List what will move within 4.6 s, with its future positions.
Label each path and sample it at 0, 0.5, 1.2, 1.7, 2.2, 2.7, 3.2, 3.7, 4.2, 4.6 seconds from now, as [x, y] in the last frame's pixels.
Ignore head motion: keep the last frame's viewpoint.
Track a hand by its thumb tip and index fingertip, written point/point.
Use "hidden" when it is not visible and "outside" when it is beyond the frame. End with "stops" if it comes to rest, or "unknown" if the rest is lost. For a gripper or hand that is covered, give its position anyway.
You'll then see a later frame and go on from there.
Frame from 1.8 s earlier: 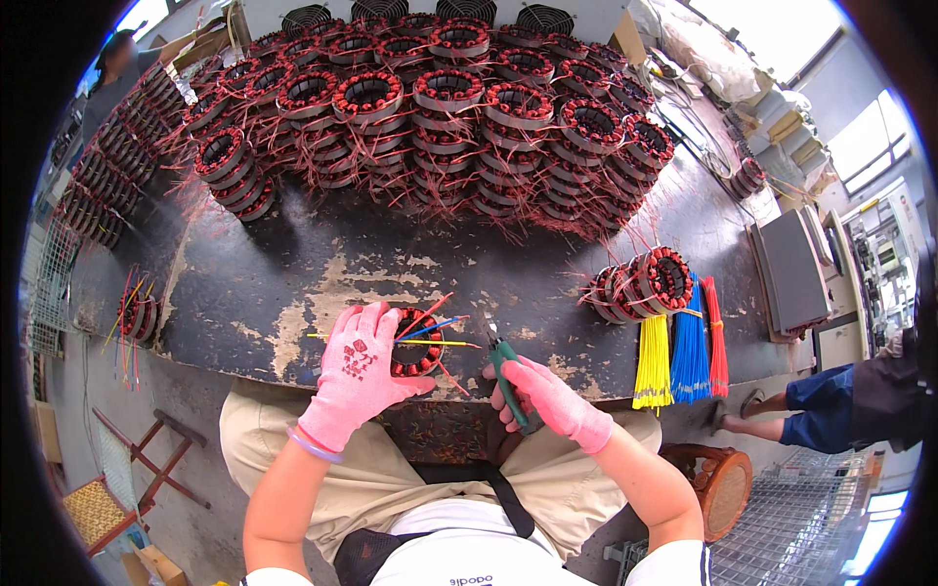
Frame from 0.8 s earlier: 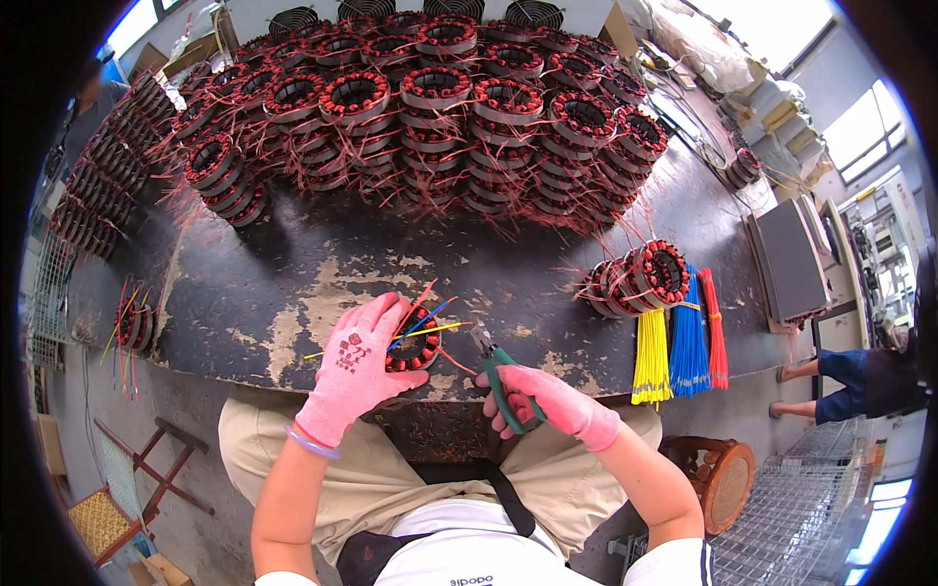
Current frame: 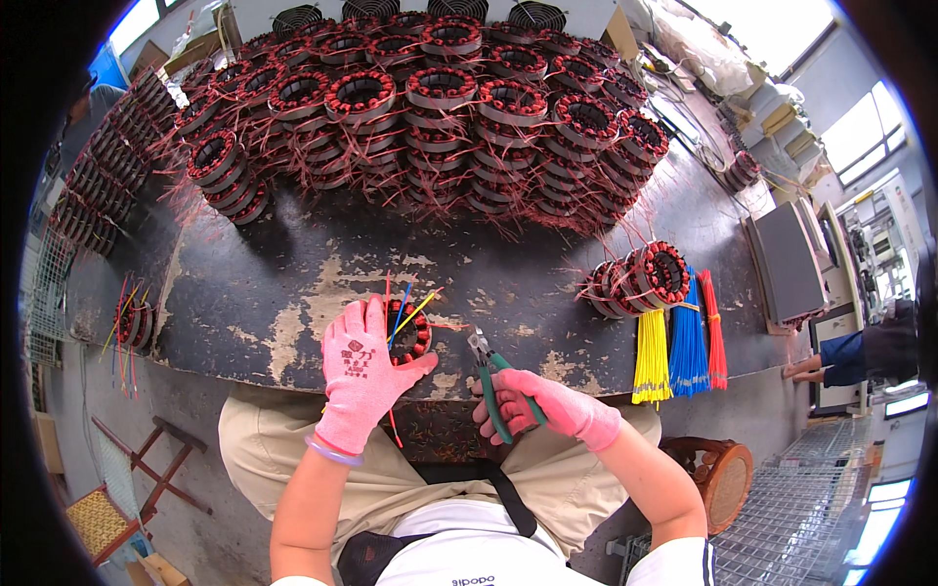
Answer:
red-wound stator ring with colored leads: [399, 333] [400, 334] [260, 333] [256, 335] [254, 334] [118, 318] [129, 316] stops
green-handled cutting pliers: [494, 371] [495, 365] [336, 252] stops
left hand: [424, 361]/[375, 298] [426, 359]/[376, 299] [282, 355]/[240, 302] [273, 361]/[235, 307] [272, 358]/[230, 308] [131, 327]/[99, 302] [146, 327]/[113, 288] [151, 332]/[114, 289] [147, 319]/[110, 293] [149, 321]/[110, 294]
right hand: [499, 372]/[473, 393] [493, 366]/[478, 383] [333, 278]/[358, 229] [469, 318]/[461, 274] [486, 290]/[487, 253] [464, 363]/[457, 325] [467, 364]/[460, 323] [460, 362]/[456, 322] stops

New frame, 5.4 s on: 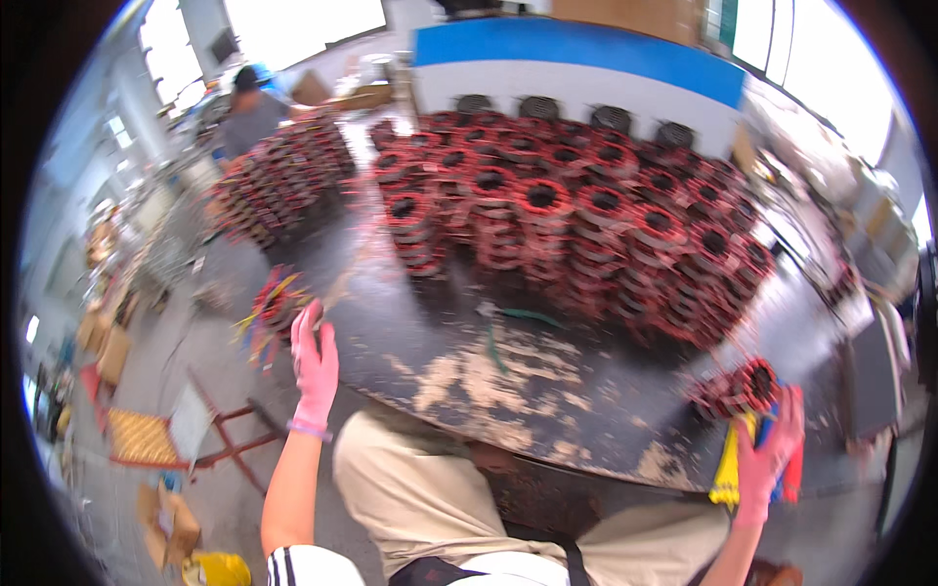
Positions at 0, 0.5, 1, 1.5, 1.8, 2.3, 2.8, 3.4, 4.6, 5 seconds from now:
red-wound stator ring: [756, 384] [728, 396] [590, 424] [580, 438] [585, 435] [563, 446] stops
yellow lead wire: hidden hidden hidden [734, 486] [535, 463] [545, 427] [550, 426] [541, 423] stops
left hand: [325, 327]/[315, 304] [536, 471]/[550, 452] [587, 452]/[600, 419] [543, 462]/[571, 452] [582, 501]/[596, 501] [572, 439]/[581, 427] [577, 433]/[594, 423] [569, 428]/[584, 413] [571, 422]/[584, 406] [578, 432]/[586, 420]
right hand: [742, 427]/[772, 388] [693, 439]/[708, 421] [643, 467]/[657, 458] [721, 522]/[703, 539] [598, 536]/[608, 543] [588, 473]/[593, 468] [586, 430]/[583, 439] [645, 434]/[644, 433] [588, 433]/[585, 427] [612, 436]/[612, 426]

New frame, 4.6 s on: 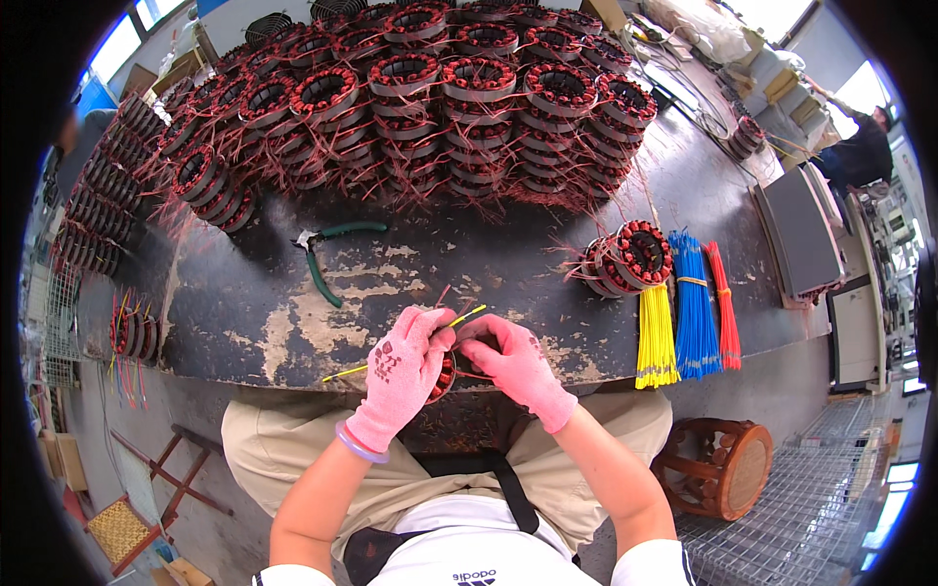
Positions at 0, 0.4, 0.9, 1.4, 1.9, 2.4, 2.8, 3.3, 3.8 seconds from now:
yellow lead wire: [407, 347] [403, 357] [390, 356] [400, 353] [399, 353] [399, 354] [399, 354] [400, 354] [407, 354]
left hand: [439, 339]/[447, 316] [451, 348]/[455, 333] [460, 350]/[460, 335] [468, 357]/[468, 346] stops
right hand: [466, 345]/[462, 337] [494, 343]/[490, 331] [489, 341]/[485, 329] [490, 342]/[493, 323] [488, 353]/[479, 366] [485, 351]/[490, 347] [488, 360]/[483, 370] [492, 353]/[495, 352] [497, 356]/[496, 358]

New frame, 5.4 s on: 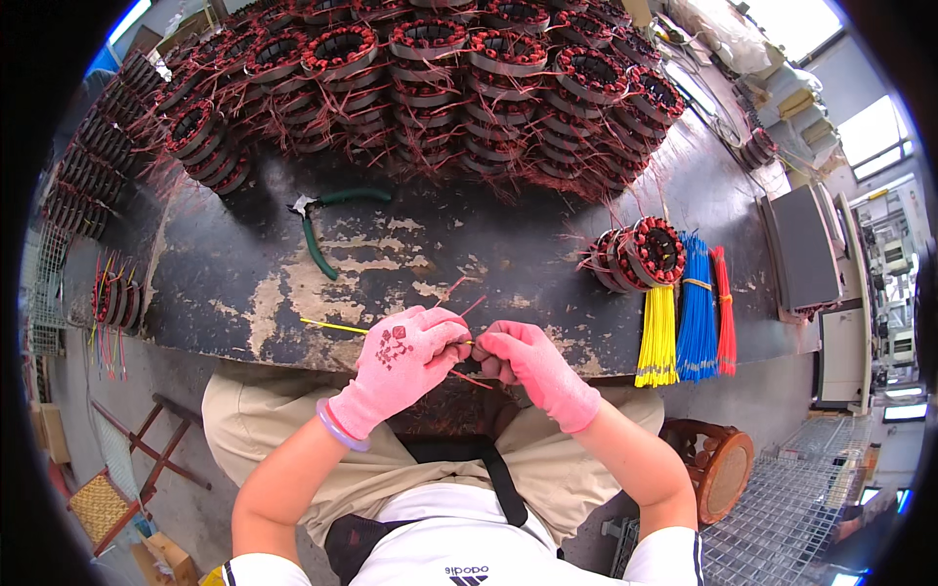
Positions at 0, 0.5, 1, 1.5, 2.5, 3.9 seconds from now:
yellow lead wire: [387, 334] [383, 333] [380, 337] [385, 333] [349, 349] [381, 332]
blue lead wire: hidden hidden hidden hidden [460, 378] [384, 335]
left hand: [458, 350]/[462, 338] [455, 351]/[462, 337] [429, 321]/[434, 298] [415, 313]/[426, 296] [486, 429]/[497, 388] [444, 330]/[447, 316]
right hand: [483, 338]/[483, 345] [492, 358]/[470, 337] [492, 357]/[469, 332] [684, 371]/[674, 393] [524, 462]/[529, 475] [480, 339]/[482, 329]

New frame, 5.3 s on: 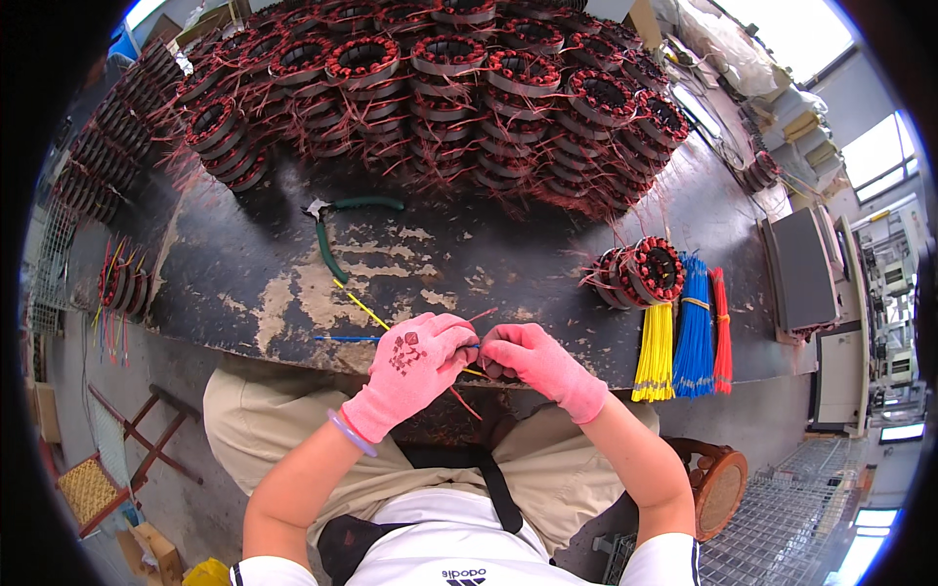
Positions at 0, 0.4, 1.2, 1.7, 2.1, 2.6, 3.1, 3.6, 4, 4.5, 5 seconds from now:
yellow lead wire: [393, 331] [398, 330] [396, 332] [399, 332] [399, 333] [422, 344] [401, 335] [402, 336] [403, 335] [401, 335] [393, 327]
blue lead wire: [397, 340] [401, 340] [399, 341] [400, 341] [401, 341] [420, 354] [406, 344] [406, 345] [405, 344] [406, 344] [398, 354]
left hand: [462, 356]/[468, 343] [466, 354]/[472, 342] [466, 357]/[472, 345] [468, 358]/[472, 349] [467, 358]/[472, 350] [491, 388]/[494, 375] [467, 364]/[471, 355] [470, 368]/[475, 356] [471, 370]/[474, 357] [468, 365]/[472, 354] [445, 340]/[461, 314]
right hand: [485, 354]/[477, 358] [483, 344]/[482, 346] [491, 359]/[490, 346] [488, 362]/[492, 343] [492, 360]/[497, 349] [520, 378]/[524, 382] [502, 372]/[504, 344] [498, 372]/[500, 355] [495, 360]/[495, 362] [497, 377]/[480, 354] [519, 364]/[513, 337]

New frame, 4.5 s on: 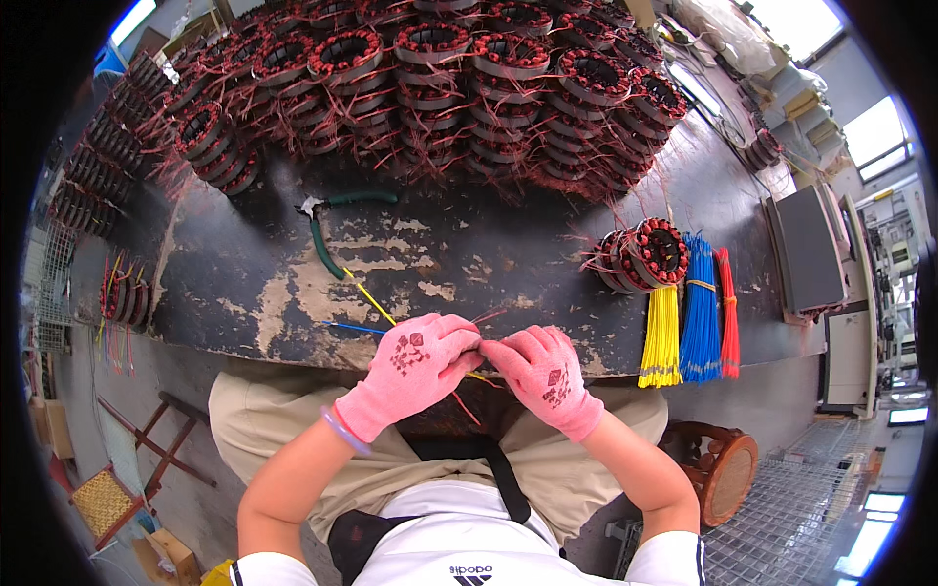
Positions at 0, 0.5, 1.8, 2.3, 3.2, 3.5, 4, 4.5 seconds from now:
yellow lead wire: [400, 328] [394, 321] [397, 330] [403, 330] [402, 331] [400, 330] [442, 346] [442, 346]
blue lead wire: [406, 337] [397, 348] [394, 344] [396, 346] [396, 345] [392, 344] [449, 356] [449, 356]
red lead wire: hidden hidden hidden hidden hidden [723, 322] [735, 335] [361, 368]
left hand: [470, 356]/[473, 344] [445, 331]/[461, 304] [430, 326]/[443, 301] [434, 327]/[446, 301] [433, 326]/[445, 300] [432, 325]/[444, 300] [476, 348]/[483, 311] [411, 368]/[422, 340]
right hand: [500, 367]/[481, 344] [521, 353]/[514, 326] [737, 370]/[739, 369] [737, 358]/[740, 360] [722, 351]/[727, 353] [735, 363]/[735, 365] [739, 396]/[744, 405] [747, 433]/[752, 425]

